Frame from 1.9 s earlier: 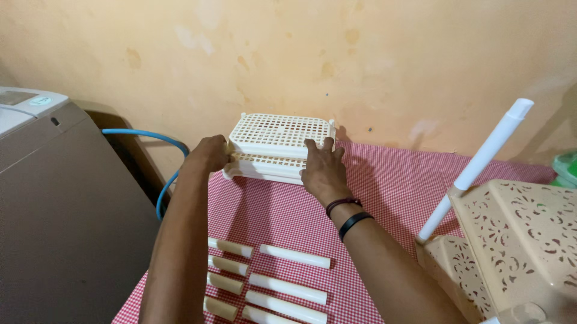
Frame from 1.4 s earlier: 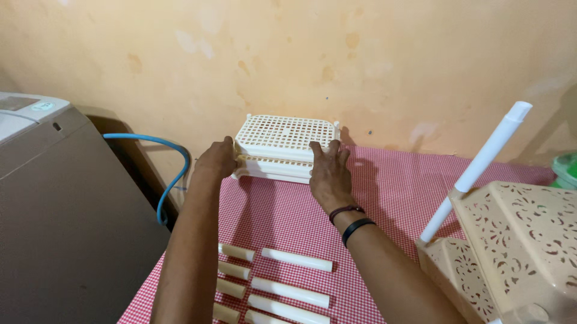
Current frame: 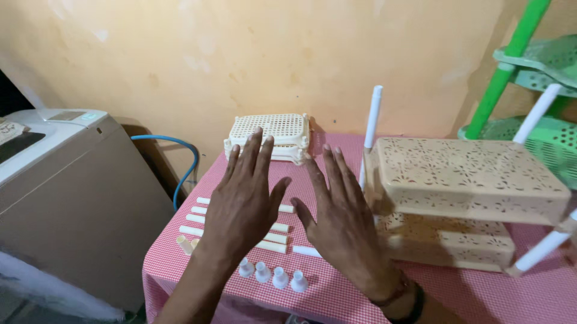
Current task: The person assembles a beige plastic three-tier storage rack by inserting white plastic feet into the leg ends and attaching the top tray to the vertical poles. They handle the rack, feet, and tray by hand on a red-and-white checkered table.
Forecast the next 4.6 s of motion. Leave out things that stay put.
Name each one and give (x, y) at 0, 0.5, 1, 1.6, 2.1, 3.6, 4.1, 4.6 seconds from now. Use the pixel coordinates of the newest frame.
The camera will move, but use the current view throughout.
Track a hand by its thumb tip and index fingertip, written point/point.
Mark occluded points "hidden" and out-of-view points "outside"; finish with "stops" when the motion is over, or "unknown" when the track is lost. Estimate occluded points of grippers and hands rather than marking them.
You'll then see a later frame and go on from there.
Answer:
white plastic rack pole: (373, 116) (373, 116) (373, 116) outside outside outside (514, 247) (465, 251)
left hand: (288, 182)/(265, 140) (436, 275)/(417, 229) outside outside outside outside (505, 242)/(502, 221) (428, 241)/(429, 229)
right hand: (292, 205)/(313, 157) (438, 295)/(469, 245) outside outside outside outside outside (529, 259)/(534, 242)

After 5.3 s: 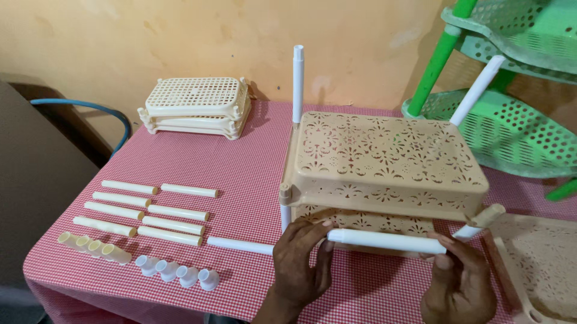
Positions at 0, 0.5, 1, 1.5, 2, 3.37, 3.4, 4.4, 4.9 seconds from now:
white plastic rack pole: (387, 241) (392, 239) (391, 241) (397, 255) (393, 257) (395, 272) (401, 275) (441, 273) (386, 255)
left hand: (332, 238)/(328, 227) (335, 237)/(338, 221) (334, 238)/(333, 227) (340, 248)/(337, 239) (333, 248)/(331, 238) (378, 299)/(372, 293) (382, 304)/(377, 299) (380, 292)/(398, 289) (350, 251)/(346, 245)
right hand: (441, 255)/(443, 245) (440, 254)/(446, 246) (439, 257)/(449, 251) (448, 270)/(464, 264) (446, 274)/(458, 258) (404, 256)/(419, 245) (408, 255)/(423, 245) (471, 275)/(509, 263) (431, 278)/(438, 271)

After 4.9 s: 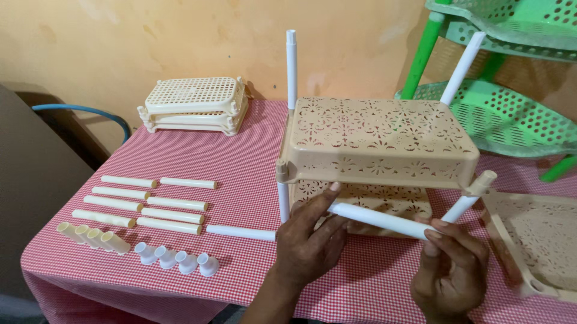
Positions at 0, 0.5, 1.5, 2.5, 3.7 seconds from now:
white plastic rack pole: (383, 221) (382, 215) (389, 229) (176, 179) (142, 165)
left hand: (348, 220)/(344, 214) (345, 220)/(328, 206) (335, 221)/(330, 209) (118, 174)/(131, 157) (119, 166)/(127, 161)
right hand: (428, 241)/(434, 233) (419, 236)/(427, 229) (436, 245)/(447, 236) (214, 207)/(218, 182) (148, 170)/(156, 169)

